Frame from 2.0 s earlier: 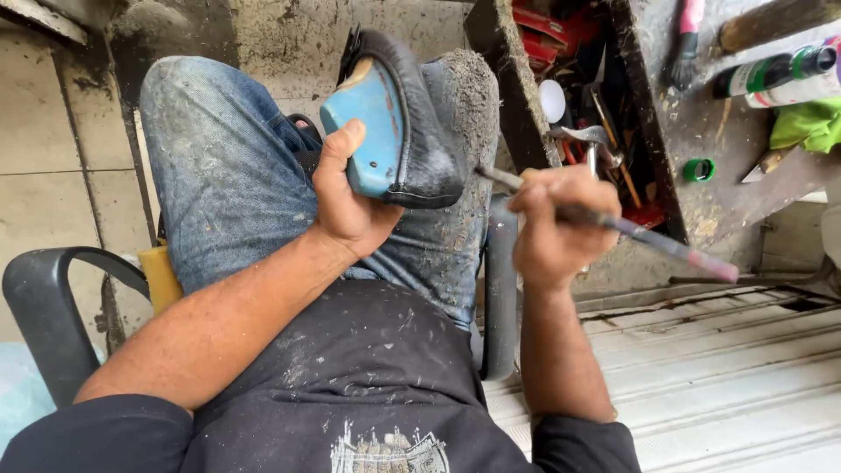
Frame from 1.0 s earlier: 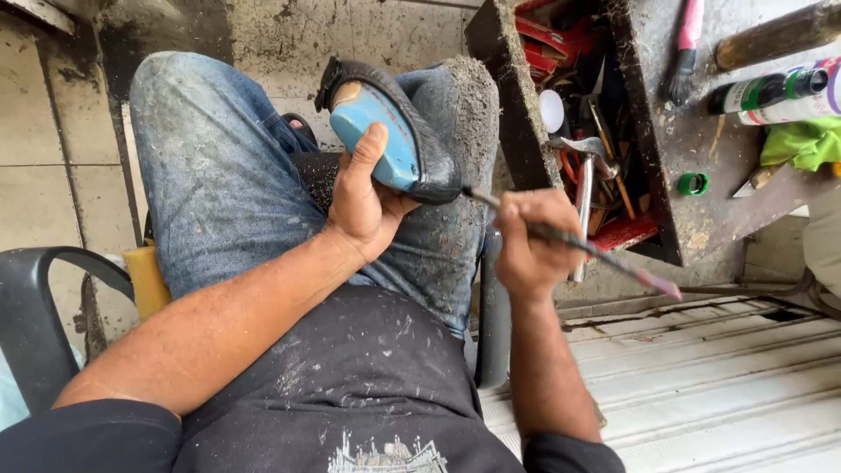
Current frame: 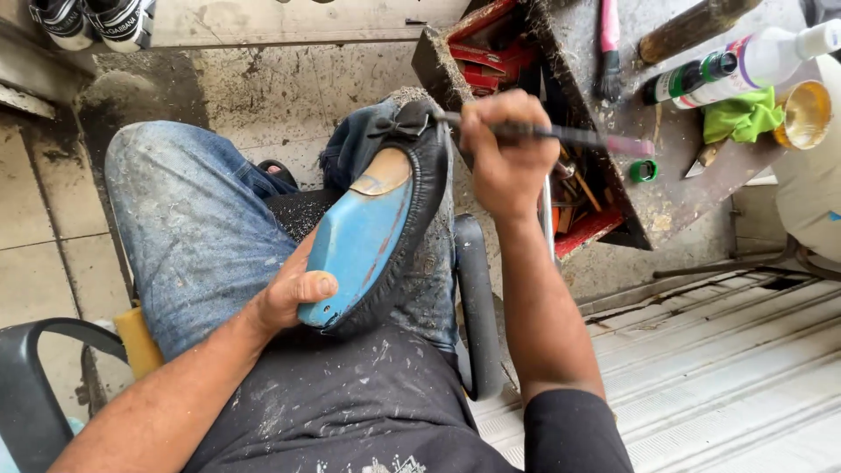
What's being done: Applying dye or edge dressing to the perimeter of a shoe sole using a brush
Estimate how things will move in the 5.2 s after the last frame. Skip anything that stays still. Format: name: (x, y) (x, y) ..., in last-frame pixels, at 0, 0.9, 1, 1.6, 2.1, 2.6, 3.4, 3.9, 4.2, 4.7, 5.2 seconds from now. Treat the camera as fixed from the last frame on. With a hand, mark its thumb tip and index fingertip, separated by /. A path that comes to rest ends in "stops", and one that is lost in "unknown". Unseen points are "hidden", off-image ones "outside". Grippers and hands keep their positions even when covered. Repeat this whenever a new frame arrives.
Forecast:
black flat shoe on a blue last: (374, 223) (369, 180) (368, 181) (366, 211) (368, 232) (355, 246) (300, 210) (341, 252) (347, 256) (345, 234) (359, 201)
long thin paintbrush with pink tip: (543, 133) (760, 192) (751, 188) (764, 195) (711, 196) (593, 234) (535, 211) (600, 210) (521, 217) (565, 238) (565, 200)
left hand: (329, 285)/(366, 206) (368, 265)/(338, 212) (353, 269)/(341, 215) (308, 278)/(387, 207) (348, 289)/(382, 189) (360, 319)/(357, 193) (292, 324)/(327, 183) (332, 321)/(326, 191) (312, 279)/(322, 207) (340, 299)/(326, 180) (344, 274)/(356, 183)
right hand: (465, 121)/(480, 137) (705, 181)/(715, 177) (696, 180)/(703, 176) (702, 173)/(720, 172) (746, 232)/(734, 219) (495, 241)/(526, 226) (433, 208)/(471, 205) (480, 210)/(525, 195) (403, 218)/(444, 212) (437, 248)/(477, 243) (449, 188)/(485, 191)

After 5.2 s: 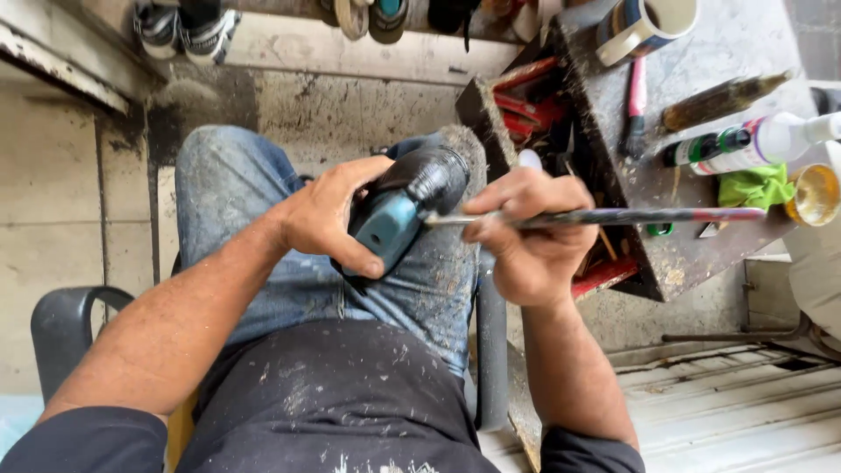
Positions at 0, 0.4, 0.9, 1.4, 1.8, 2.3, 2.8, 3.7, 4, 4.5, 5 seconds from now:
black flat shoe on a blue last: (405, 208) (421, 218) (422, 202) (427, 218) (430, 221) (415, 217) (446, 217) (448, 218) (445, 215) (450, 212) (409, 174)
long thin paintbrush with pink tip: (594, 217) (614, 172) (567, 188) (621, 151) (605, 115) (716, 244) (752, 249) (722, 276) (588, 233) (598, 196) (576, 244)
left hand: (384, 269)/(403, 193) (388, 198)/(439, 177) (383, 174)/(442, 153) (390, 196)/(441, 179) (403, 203)/(444, 194) (388, 194)/(427, 184) (430, 176)/(468, 158) (420, 177)/(468, 180) (423, 170)/(463, 173) (428, 176)/(453, 180) (414, 251)/(338, 123)
right hand: (498, 196)/(527, 204) (511, 146)/(542, 166) (489, 185)/(515, 191) (532, 147)/(558, 155) (500, 131)/(529, 132) (626, 218)/(636, 227) (701, 228)/(715, 229) (680, 252)/(703, 262) (510, 224)/(532, 230) (497, 212)/(523, 223) (492, 211)/(529, 216)

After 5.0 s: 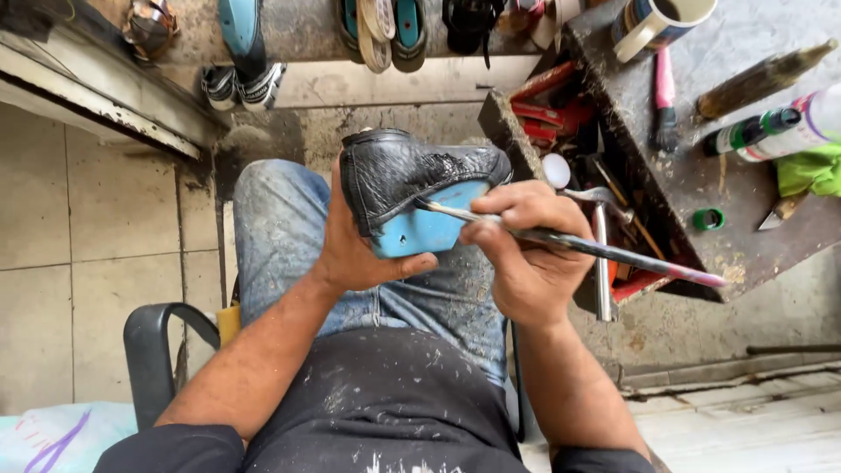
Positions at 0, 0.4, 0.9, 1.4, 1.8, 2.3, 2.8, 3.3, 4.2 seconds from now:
black flat shoe on a blue last: (418, 191) (415, 247) (420, 253) (416, 247) (415, 243) (424, 245) (424, 230) (421, 242) (417, 241)
long thin paintbrush with pink tip: (570, 242) (565, 224) (573, 231) (578, 222) (567, 194) (582, 213) (559, 318) (579, 260) (569, 196)
left hand: (428, 262)/(351, 151) (410, 322)/(366, 219) (410, 314)/(368, 253) (404, 312)/(360, 245) (416, 310)/(371, 229) (433, 310)/(390, 209) (440, 299)/(374, 187) (426, 309)/(369, 208) (404, 298)/(364, 255)
right hand: (488, 217)/(521, 218) (493, 214)/(511, 224) (493, 219)/(509, 227) (519, 212)/(540, 214) (497, 203)/(523, 200) (498, 209)/(526, 210) (469, 279)/(489, 286) (511, 218)/(532, 227) (483, 215)/(503, 214)

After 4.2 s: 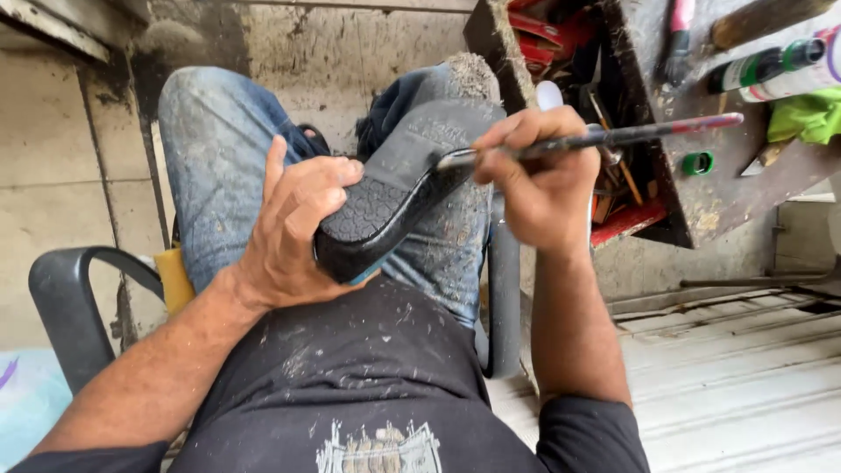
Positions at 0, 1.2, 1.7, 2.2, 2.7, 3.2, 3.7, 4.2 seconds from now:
black flat shoe on a blue last: (401, 188) (436, 160) (386, 182) (367, 186) (375, 191) (344, 195) (310, 193) (363, 176)
long thin paintbrush with pink tip: (587, 141) (669, 266) (578, 190) (593, 144) (595, 130) (796, 201) (788, 198) (829, 236)
left hand: (384, 253)/(338, 205) (459, 250)/(395, 91) (392, 257)/(301, 136) (359, 263)/(274, 166) (359, 262)/(284, 179) (322, 241)/(289, 182) (231, 275)/(274, 285) (350, 260)/(278, 154)
right hand: (481, 159)/(506, 159) (519, 224)/(562, 231) (518, 146)/(540, 158) (521, 117)/(550, 127) (523, 113)/(550, 122) (735, 158)/(757, 167) (733, 173)/(745, 173) (760, 183)/(777, 189)

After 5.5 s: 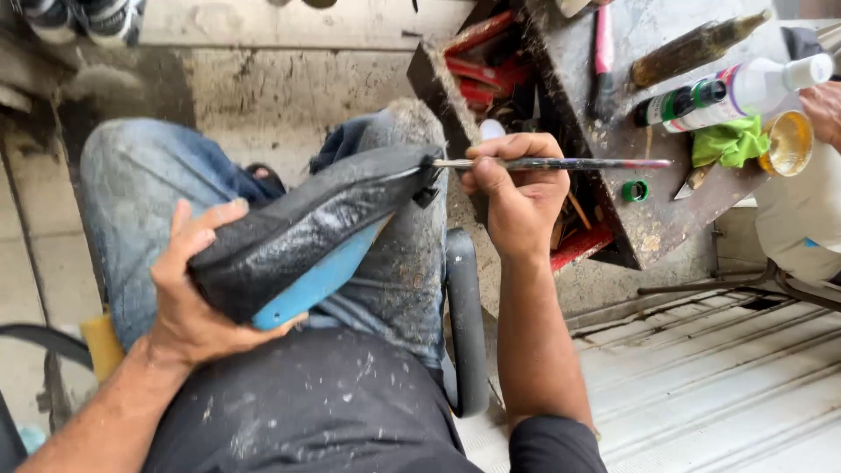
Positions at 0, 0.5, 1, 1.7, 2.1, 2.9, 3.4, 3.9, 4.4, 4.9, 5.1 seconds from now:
black flat shoe on a blue last: (313, 234) (316, 236) (320, 235) (308, 214) (302, 205) (306, 286) (309, 282) (302, 271) (301, 267) (305, 194) (306, 203)
long thin paintbrush with pink tip: (548, 163) (531, 175) (497, 205) (518, 188) (514, 155) (484, 219) (491, 190) (404, 287) (413, 333) (523, 201) (497, 239)
left hand: (300, 307)/(208, 241) (307, 316)/(215, 239) (312, 311)/(220, 231) (300, 301)/(197, 180) (302, 287)/(204, 119) (263, 168)/(289, 186) (242, 169)/(277, 180) (237, 183)/(302, 181) (256, 175)/(292, 195) (222, 178)/(245, 169) (221, 201)/(239, 184)
right hand: (485, 150)/(509, 148) (439, 172)/(465, 174) (411, 186)/(434, 190) (446, 170)/(480, 170) (423, 165)/(452, 171) (350, 190)/(384, 210) (385, 207)/(412, 208) (323, 325)/(345, 319) (358, 383)/(373, 371) (452, 190)/(464, 201) (434, 228)/(447, 233)

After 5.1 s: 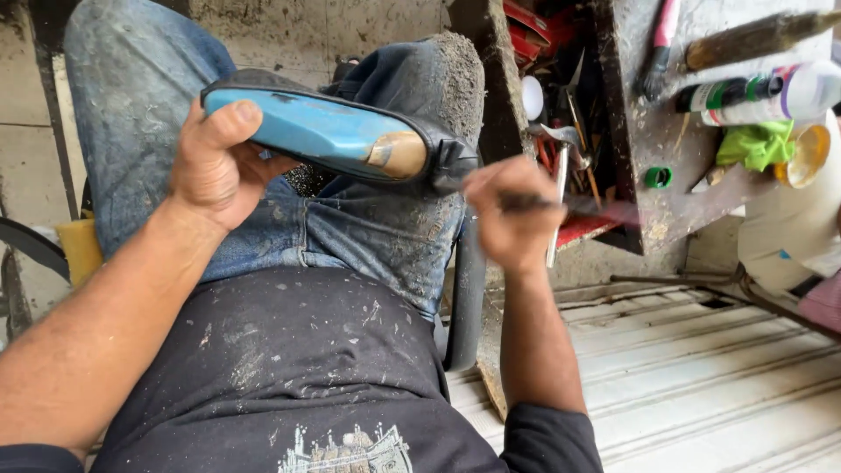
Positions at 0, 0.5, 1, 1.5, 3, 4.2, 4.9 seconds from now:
black flat shoe on a blue last: (339, 134) (334, 176) (338, 177) (335, 186) (339, 227) (482, 325) (460, 235)
long thin paintbrush with pink tip: (539, 202) (582, 136) (579, 194) (499, 249) (587, 199) outside (783, 295)
left hand: (253, 114)/(267, 99) (240, 203)/(237, 156) (243, 211)/(247, 174) (249, 213)/(244, 171) (291, 298)/(226, 184) (500, 419)/(499, 228) (482, 345)/(403, 176)
right hand: (473, 181)/(488, 189) (508, 122)/(526, 129) (504, 160)/(519, 172) (448, 204)/(460, 225) (517, 161)/(539, 171) (682, 290)/(733, 322) (641, 193)/(668, 215)

